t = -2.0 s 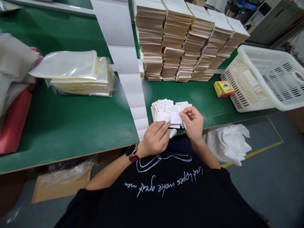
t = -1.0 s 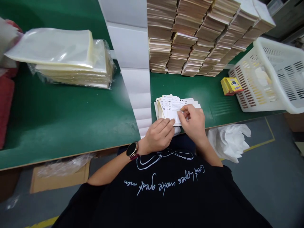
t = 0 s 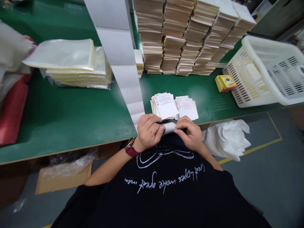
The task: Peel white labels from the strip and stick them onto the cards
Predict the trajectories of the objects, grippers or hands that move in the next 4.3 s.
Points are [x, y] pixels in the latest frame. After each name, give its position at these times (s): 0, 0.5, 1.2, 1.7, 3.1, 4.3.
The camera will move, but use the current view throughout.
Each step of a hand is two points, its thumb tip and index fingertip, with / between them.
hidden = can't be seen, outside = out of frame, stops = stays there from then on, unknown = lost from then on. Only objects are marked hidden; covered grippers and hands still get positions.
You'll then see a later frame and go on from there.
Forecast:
long white label strip: [124, 71] [124, 58] [130, 71] stops
white label: hidden [186, 128] [168, 109] [169, 113] [191, 114] hidden
white label: hidden hidden hidden hidden [171, 129] [171, 110]
left hand: [163, 127]/[162, 127] [164, 129]/[167, 127] [164, 128]/[166, 126] [165, 128]/[165, 127] [165, 134]/[170, 132] [164, 128]/[167, 127]
right hand: [176, 131]/[176, 130] [194, 125]/[196, 128] [171, 103]/[172, 104] [167, 106]/[174, 106] [175, 132]/[176, 133] [174, 102]/[177, 101]

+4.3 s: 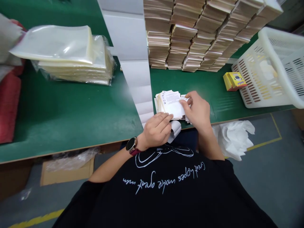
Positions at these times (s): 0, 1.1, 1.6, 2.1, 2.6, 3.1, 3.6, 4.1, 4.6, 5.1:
long white label strip: [134, 67] [135, 69] [141, 71] [141, 69] [141, 67] [141, 69] [141, 69] [141, 70] [143, 72] [133, 66]
white label: [177, 110] [199, 116] [199, 116] [199, 116] hidden hidden hidden hidden hidden hidden
white printed card: [174, 105] [197, 112] [197, 112] [197, 112] hidden hidden hidden hidden hidden hidden
white label: hidden hidden [182, 134] [201, 123] [178, 107] [177, 110] [180, 107] [201, 115] [201, 115] hidden
white printed card: hidden [175, 104] [175, 104] [175, 104] [175, 104] [175, 104] [179, 102] [199, 111] [199, 111] hidden
white label: hidden hidden hidden hidden hidden hidden hidden hidden [183, 134] [183, 109]
left hand: [169, 128]/[172, 128] [170, 129]/[164, 132] [171, 135]/[180, 131] [171, 128]/[174, 127] [171, 128]/[173, 126] [171, 127]/[174, 126] [171, 127]/[173, 126] [172, 129]/[165, 132] [174, 131]/[179, 131] [169, 127]/[171, 126]
right hand: [181, 101]/[183, 100] [192, 124]/[194, 115] [185, 129]/[186, 131] [207, 118]/[210, 120] [179, 101]/[182, 102] [177, 103]/[181, 98] [185, 98]/[186, 104] [185, 131]/[186, 125] [186, 131]/[188, 134] [186, 101]/[189, 102]

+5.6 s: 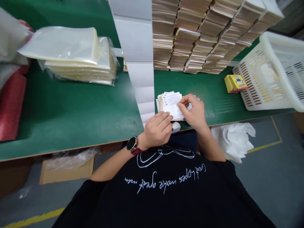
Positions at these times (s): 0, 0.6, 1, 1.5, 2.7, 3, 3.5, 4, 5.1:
long white label strip: [140, 68] [140, 69] [141, 68] [144, 69] [143, 69] [145, 70] [146, 70] [145, 72] [147, 69]
white label: [176, 111] [179, 112] [199, 117] [199, 117] hidden hidden hidden hidden hidden
white printed card: [174, 106] [178, 106] [196, 113] [199, 113] hidden hidden hidden hidden hidden
white label: hidden hidden hidden [182, 126] [176, 110] [175, 112] [181, 111] [198, 118] hidden
white printed card: hidden hidden [174, 106] [174, 106] [174, 106] [174, 106] [180, 106] [196, 113] hidden
left hand: [172, 128]/[173, 127] [171, 128]/[173, 127] [171, 129]/[166, 131] [174, 132]/[175, 130] [170, 132]/[174, 131] [171, 132]/[174, 130] [172, 131]/[174, 130] [170, 131]/[166, 133] [170, 130]/[173, 128]
right hand: [179, 104]/[181, 106] [180, 104]/[186, 108] [200, 110]/[204, 111] [186, 132]/[188, 132] [180, 104]/[182, 106] [178, 105]/[180, 103] [183, 103]/[183, 106] [191, 124]/[195, 114] [184, 103]/[186, 104]

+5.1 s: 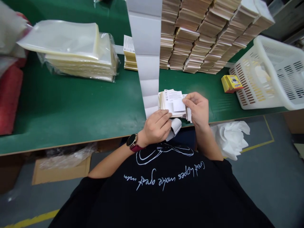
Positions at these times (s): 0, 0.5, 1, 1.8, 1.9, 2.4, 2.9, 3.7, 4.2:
white label: [179, 106] [176, 107] [177, 108] [202, 112] [199, 113] [200, 114] [200, 114] hidden hidden
white printed card: [175, 102] [175, 102] [175, 103] [201, 107] [198, 108] [198, 110] [198, 110] hidden hidden
white label: hidden hidden hidden hidden hidden hidden [182, 132] [179, 105] [177, 107]
left hand: [169, 125]/[172, 124] [171, 124]/[172, 123] [170, 125]/[172, 125] [171, 127]/[167, 127] [171, 126]/[166, 128] [174, 126]/[172, 131] [175, 131]/[180, 128] [171, 125]/[173, 123] [171, 124]/[172, 124]
right hand: [183, 100]/[185, 101] [179, 102]/[181, 104] [179, 100]/[185, 104] [208, 105]/[209, 109] [204, 106]/[205, 109] [184, 132]/[187, 126] [183, 130]/[186, 127] [180, 99]/[183, 101] [179, 100]/[182, 99]

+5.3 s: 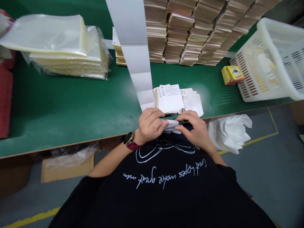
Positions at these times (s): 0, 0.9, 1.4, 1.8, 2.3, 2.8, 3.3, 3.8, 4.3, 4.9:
white label: hidden [185, 99] [173, 101] [174, 102] [196, 107] [196, 108] [196, 108] hidden hidden hidden
white printed card: [171, 98] [171, 98] [171, 98] [173, 97] [195, 102] [194, 105] [194, 105] [194, 105] hidden hidden
white label: hidden hidden hidden hidden hidden [173, 121] [173, 124] [198, 106] [174, 101] [175, 103]
left hand: [167, 121]/[161, 126] [168, 121]/[169, 122] [168, 121]/[168, 121] [167, 121]/[168, 122] [168, 121]/[168, 122] [169, 122]/[167, 120] [167, 121]/[168, 123] [169, 123]/[169, 124] [168, 123]/[169, 125] [169, 121]/[167, 122]
right hand: [178, 124]/[179, 121] [188, 94]/[192, 96] [174, 96]/[178, 98] [175, 95]/[182, 96] [199, 97]/[201, 99] [178, 123]/[180, 124] [176, 120]/[179, 119] [206, 103]/[208, 105] [176, 94]/[179, 95] [176, 96]/[181, 96]

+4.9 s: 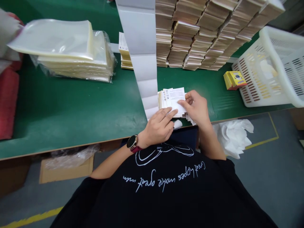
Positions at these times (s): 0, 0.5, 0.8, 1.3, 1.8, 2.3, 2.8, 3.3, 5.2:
long white label strip: [144, 67] [141, 66] [142, 65] [143, 66] [145, 67] [145, 68] [141, 64] [139, 62] [141, 60]
white label: [178, 106] [180, 106] [182, 106] [199, 112] [199, 112] hidden hidden hidden hidden
white printed card: [176, 101] [179, 100] [181, 101] [202, 110] [202, 110] [202, 110] [202, 110] hidden hidden
white label: hidden hidden hidden hidden [179, 125] [178, 123] [194, 104] [181, 104] hidden
left hand: [173, 125]/[170, 126] [171, 123]/[170, 124] [172, 123]/[171, 123] [170, 126]/[168, 128] [171, 124]/[175, 121] [174, 117]/[176, 120] [172, 122]/[175, 121] [172, 122]/[174, 122] [173, 125]/[174, 124]
right hand: [180, 100]/[184, 100] [186, 98]/[187, 99] [182, 99]/[186, 102] [203, 106]/[207, 104] [185, 127]/[186, 127] [182, 117]/[186, 118] [199, 97]/[201, 99] [184, 97]/[186, 99] [193, 99]/[195, 101]

